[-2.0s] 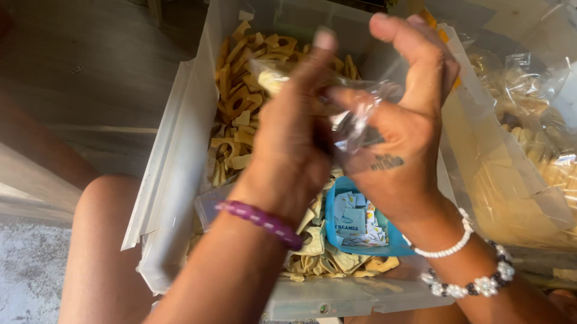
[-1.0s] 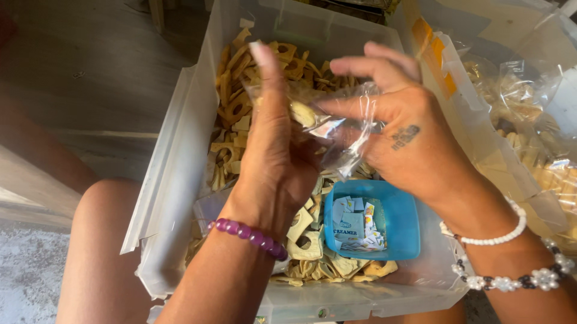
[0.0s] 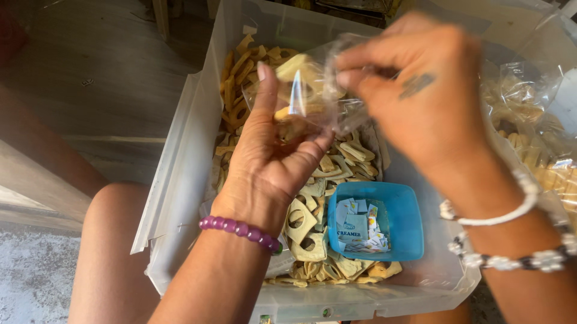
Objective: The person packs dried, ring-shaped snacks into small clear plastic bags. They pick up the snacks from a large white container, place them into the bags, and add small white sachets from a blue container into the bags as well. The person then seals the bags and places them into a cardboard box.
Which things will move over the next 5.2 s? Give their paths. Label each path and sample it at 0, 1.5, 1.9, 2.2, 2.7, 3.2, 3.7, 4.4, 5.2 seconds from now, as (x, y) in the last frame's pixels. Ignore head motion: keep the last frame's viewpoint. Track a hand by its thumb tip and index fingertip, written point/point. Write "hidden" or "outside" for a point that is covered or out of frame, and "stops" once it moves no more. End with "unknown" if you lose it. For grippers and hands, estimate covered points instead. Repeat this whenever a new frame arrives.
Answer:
small clear plastic bag of snacks: (308, 95) (305, 93) (313, 74) (301, 81) (286, 79) (280, 101) (311, 110) (309, 116) (317, 116)
left hand: (262, 63)/(300, 92) (254, 69)/(290, 97) (237, 69)/(292, 79) (252, 57)/(288, 61) (230, 50)/(269, 61) (227, 72)/(263, 86) (269, 77)/(290, 87) (268, 92)/(288, 102) (286, 87)/(310, 101)
right hand: (347, 78)/(341, 54) (326, 97)/(331, 59) (337, 87)/(334, 54) (315, 107)/(314, 89) (301, 116)/(295, 91) (289, 108)/(315, 70) (325, 106)/(350, 97) (356, 103)/(355, 79) (326, 146)/(313, 127)

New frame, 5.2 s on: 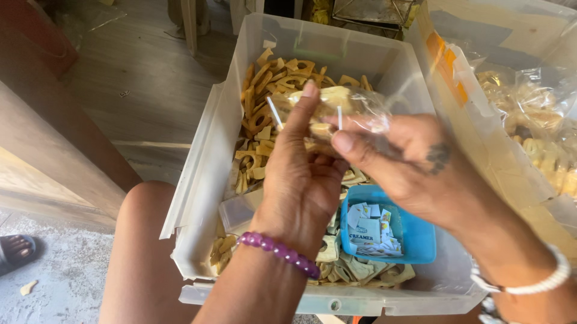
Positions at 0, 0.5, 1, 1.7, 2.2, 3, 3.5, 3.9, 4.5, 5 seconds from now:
small clear plastic bag of snacks: (334, 115) (344, 124) (302, 164) (305, 173) (303, 175) (310, 177) (315, 182) (319, 186) (319, 189) (315, 189)
left hand: (306, 89)/(328, 103) (328, 101)/(332, 116) (264, 140)/(279, 158) (268, 149)/(284, 161) (265, 151)/(279, 165) (269, 154)/(286, 170) (275, 160)/(295, 175) (280, 164)/(296, 178) (280, 166)/(296, 180) (276, 167)/(293, 183)
right hand: (342, 141)/(330, 125) (339, 135)/(317, 128) (369, 130)/(365, 128) (329, 185)/(317, 163) (343, 186)/(338, 163) (348, 159)/(340, 162) (341, 174)/(337, 157) (329, 168)/(331, 160) (327, 177)/(336, 163) (329, 173)/(335, 164)

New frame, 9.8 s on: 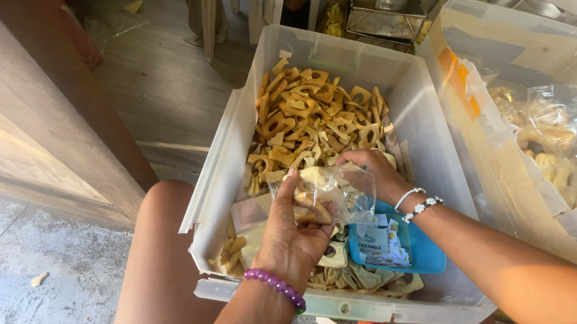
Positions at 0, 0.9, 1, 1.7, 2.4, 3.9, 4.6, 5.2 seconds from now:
right hand: (337, 178)/(341, 168) (339, 173)/(341, 166) (342, 165)/(339, 155) (339, 177)/(342, 162) (337, 177)/(337, 167) (351, 199)/(354, 169) (355, 185)/(358, 172) (368, 197)/(365, 186)

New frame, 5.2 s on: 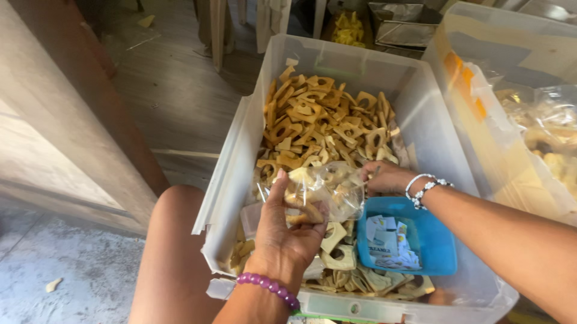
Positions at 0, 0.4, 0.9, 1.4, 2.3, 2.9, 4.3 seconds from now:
pale square ring snack: hidden (366, 151) (378, 156) hidden hidden hidden hidden
small stack of golden ring snacks: hidden hidden hidden hidden (357, 131) (372, 149) (348, 165)
left hand: (280, 172)/(294, 190) (281, 174)/(299, 195) (283, 172)/(297, 192) (280, 169)/(291, 189) (287, 168)/(302, 183) (283, 174)/(298, 195) (269, 166)/(287, 184)
right hand: (368, 194)/(364, 184) (371, 156)/(366, 140) (374, 150)/(371, 145) (365, 124)/(371, 122) (358, 151)/(360, 139) (373, 151)/(378, 130) (346, 186)/(332, 162)

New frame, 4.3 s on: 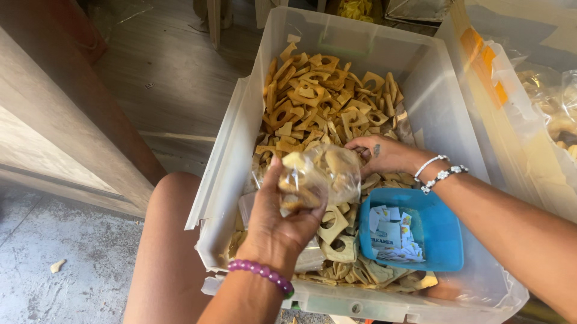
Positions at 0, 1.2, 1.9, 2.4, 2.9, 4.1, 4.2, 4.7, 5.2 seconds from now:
small clear plastic bag of snacks: (314, 177) (278, 72) (276, 73) (275, 68) (279, 64) (324, 82) (334, 86) (343, 80) (351, 51)
small stack of golden ring snacks: (359, 157) (363, 82) (333, 92) (339, 75) (354, 65) (372, 85) (380, 88) (385, 82) (405, 47)
left hand: (276, 158)/(294, 176) (244, 50)/(261, 57) (240, 45)/(255, 65) (233, 46)/(258, 63) (240, 24)/(260, 55) (301, 44)/(300, 70) (312, 41)/(310, 65) (333, 38)/(327, 65) outside/(324, 27)
right hand: (355, 179)/(342, 153) (387, 100)/(377, 91) (362, 100)/(352, 93) (355, 109)/(361, 62) (361, 80)/(375, 31) (395, 116)/(401, 65) (402, 114)/(406, 64) (419, 108)/(418, 63) (421, 74)/(433, 24)

